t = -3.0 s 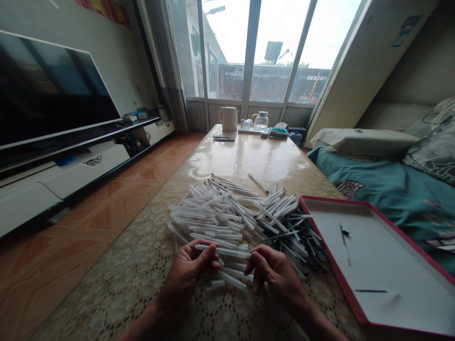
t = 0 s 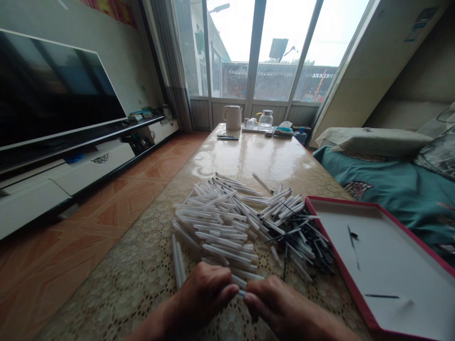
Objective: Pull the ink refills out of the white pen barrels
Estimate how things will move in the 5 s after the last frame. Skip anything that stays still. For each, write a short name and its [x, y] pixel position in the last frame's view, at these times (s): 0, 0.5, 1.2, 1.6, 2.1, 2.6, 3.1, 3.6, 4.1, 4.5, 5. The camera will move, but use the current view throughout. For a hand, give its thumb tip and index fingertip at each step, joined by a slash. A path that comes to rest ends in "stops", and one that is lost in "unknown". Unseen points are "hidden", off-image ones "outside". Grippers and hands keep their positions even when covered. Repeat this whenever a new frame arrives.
white pen barrel: [242, 293] [278, 235] [231, 258] [226, 247] [226, 247] [227, 247] [227, 247] [227, 247] [227, 247] [226, 246] [217, 248]
left hand: [237, 288]/[222, 299] [215, 239]/[212, 253] [233, 260]/[235, 256] [222, 247]/[222, 244] [223, 247]/[222, 245] [223, 247]/[222, 245] [224, 247]/[223, 245] [225, 247]/[224, 244] [224, 246]/[223, 244] [221, 245]/[220, 242] [218, 246]/[215, 245]
right hand: [245, 299]/[256, 319] [280, 244]/[285, 253] [238, 264]/[239, 268] [256, 248]/[256, 270] [256, 250]/[256, 264] [256, 252]/[255, 261] [254, 254]/[252, 258] [257, 250]/[254, 266] [256, 250]/[255, 262] [256, 251]/[255, 255] [307, 222]/[306, 219]

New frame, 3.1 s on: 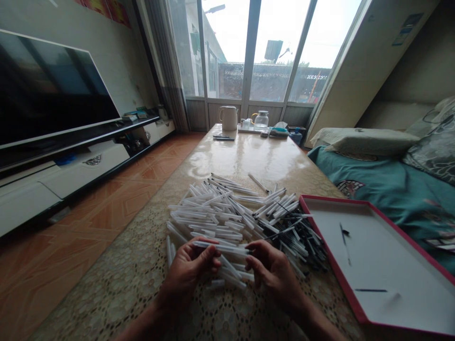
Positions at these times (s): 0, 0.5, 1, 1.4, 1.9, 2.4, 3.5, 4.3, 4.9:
white pen barrel: [221, 247] [221, 248] [221, 248] [221, 247] [211, 249] [213, 257] hidden hidden hidden
white pen barrel: hidden hidden hidden hidden hidden hidden [247, 244] [234, 270] [262, 238]
long frosted pen cap: hidden hidden hidden hidden hidden hidden [222, 252] [226, 269] [207, 236]
left hand: [218, 248]/[218, 246] [219, 247]/[219, 245] [218, 247]/[217, 244] [215, 246]/[215, 243] [212, 247]/[210, 246] [208, 251]/[209, 243] [219, 261]/[223, 242] [227, 272]/[228, 275] [205, 236]/[204, 244]
right hand: [248, 253]/[246, 258] [251, 249]/[248, 266] [250, 250]/[249, 262] [250, 251]/[249, 255] [300, 221]/[299, 218] [278, 230]/[275, 219] [267, 237]/[267, 234] [240, 274]/[243, 283] [265, 242]/[262, 247]

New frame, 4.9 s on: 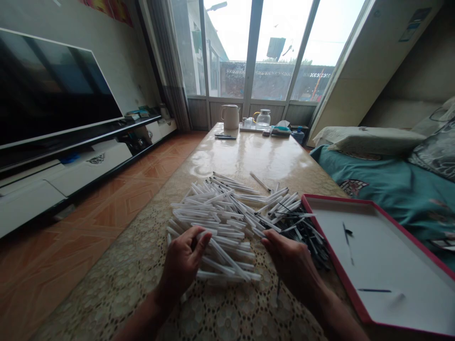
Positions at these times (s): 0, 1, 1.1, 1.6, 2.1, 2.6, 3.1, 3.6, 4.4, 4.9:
white pen barrel: [263, 236] [225, 244] [225, 244] [224, 244] [224, 245] [224, 244] [226, 246] [227, 246] [225, 244] [217, 236]
white plastic pen tube: hidden hidden hidden hidden hidden hidden [221, 279] [221, 279] [221, 279] [211, 297]
left hand: [206, 234]/[206, 241] [219, 244]/[218, 240] [219, 244]/[218, 240] [218, 242]/[216, 241] [219, 244]/[217, 243] [220, 244]/[217, 242] [221, 245]/[218, 243] [221, 244]/[218, 244] [219, 243]/[216, 241] [213, 237]/[210, 235]
right hand: [266, 240]/[264, 244] [259, 245]/[257, 265] [256, 248]/[255, 266] [253, 253]/[251, 257] [254, 250]/[252, 258] [253, 251]/[252, 250] [255, 248]/[253, 259] [254, 248]/[253, 252] [254, 247]/[253, 247] [275, 233]/[276, 235]

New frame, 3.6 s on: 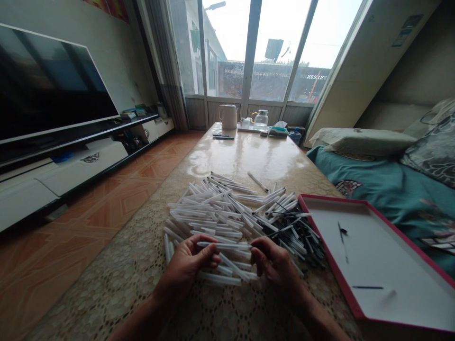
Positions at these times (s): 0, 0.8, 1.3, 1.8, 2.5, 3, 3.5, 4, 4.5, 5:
white pen barrel: [225, 246] [223, 245] [215, 236] [217, 249] hidden hidden hidden hidden hidden hidden
thin ink refill: hidden hidden [257, 233] [290, 214] hidden hidden hidden hidden hidden hidden
white pen barrel: hidden hidden hidden hidden hidden [279, 239] [273, 230] [262, 230] [234, 272] [237, 275]
long frosted pen cap: hidden hidden hidden hidden hidden [266, 244] [278, 222] [255, 218] hidden hidden
white plastic pen tube: [219, 278] [219, 278] [209, 297] [204, 307] [214, 324] [215, 320] [217, 316] [216, 302] [215, 286] [215, 286]
left hand: [219, 245]/[216, 244] [217, 243]/[215, 242] [211, 238]/[208, 236] [210, 247]/[209, 245] [228, 284]/[220, 274] [217, 328]/[226, 291] [223, 283]/[224, 264] [221, 275]/[228, 258] [228, 273]/[227, 270] [232, 279]/[221, 288]
right hand: [252, 248]/[251, 253] [252, 247]/[251, 247] [273, 233]/[274, 235] [298, 221]/[300, 215] [280, 226]/[281, 222] [290, 237]/[292, 227] [270, 241]/[266, 238] [266, 240]/[261, 243] [234, 278]/[242, 298] [241, 282]/[252, 286]

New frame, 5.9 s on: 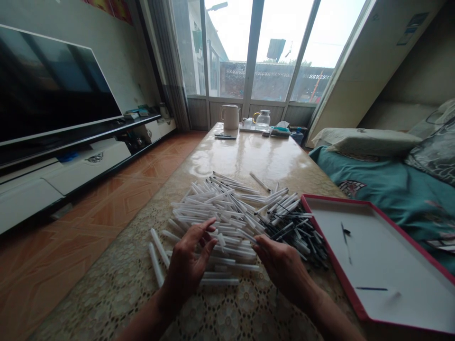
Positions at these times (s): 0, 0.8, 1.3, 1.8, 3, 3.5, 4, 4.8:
white pen barrel: [251, 239] [225, 246] [224, 245] [224, 245] [224, 245] [224, 244] [212, 237] hidden
left hand: [215, 241]/[217, 222] [220, 243]/[218, 242] [218, 243]/[217, 242] [219, 243]/[217, 242] [220, 243]/[218, 242] [218, 242]/[216, 240] [210, 240]/[209, 236] [236, 277]/[239, 275]
right hand: [256, 247]/[256, 254] [254, 251]/[257, 271] [253, 251]/[255, 267] [252, 251]/[251, 257] [253, 248]/[252, 264] [255, 247]/[256, 251] [306, 214]/[310, 208] [270, 228]/[267, 223]

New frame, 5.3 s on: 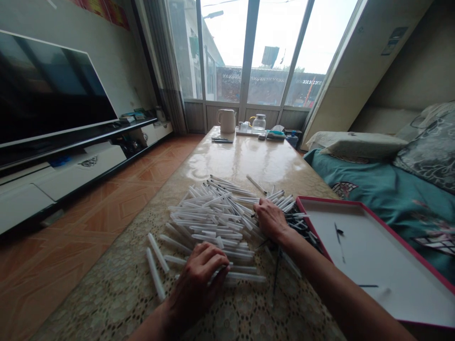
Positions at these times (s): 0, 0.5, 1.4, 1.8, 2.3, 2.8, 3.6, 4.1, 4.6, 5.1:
white pen barrel: hidden [260, 234] [238, 277] [235, 275] [238, 264] [241, 263] [258, 242] [233, 261] [227, 248] [225, 248]
long frosted pen cap: hidden [239, 241] [231, 276] [232, 272] [232, 267] [233, 262] [205, 232] hidden hidden hidden
left hand: [225, 266]/[230, 269] [222, 262]/[224, 242] [232, 277]/[228, 282] [231, 275]/[223, 284] [232, 261]/[221, 279] [229, 255]/[217, 277] [202, 249]/[206, 237] [235, 262]/[233, 255] [219, 248]/[218, 246] [218, 246]/[217, 246]
right hand: [261, 211]/[255, 213] [275, 227]/[275, 226] [243, 278]/[252, 301] [240, 281]/[251, 290] [242, 271]/[250, 276] [248, 265]/[256, 273] [264, 248]/[262, 257] [243, 269]/[238, 267] [257, 248]/[256, 266] [256, 252]/[255, 263]

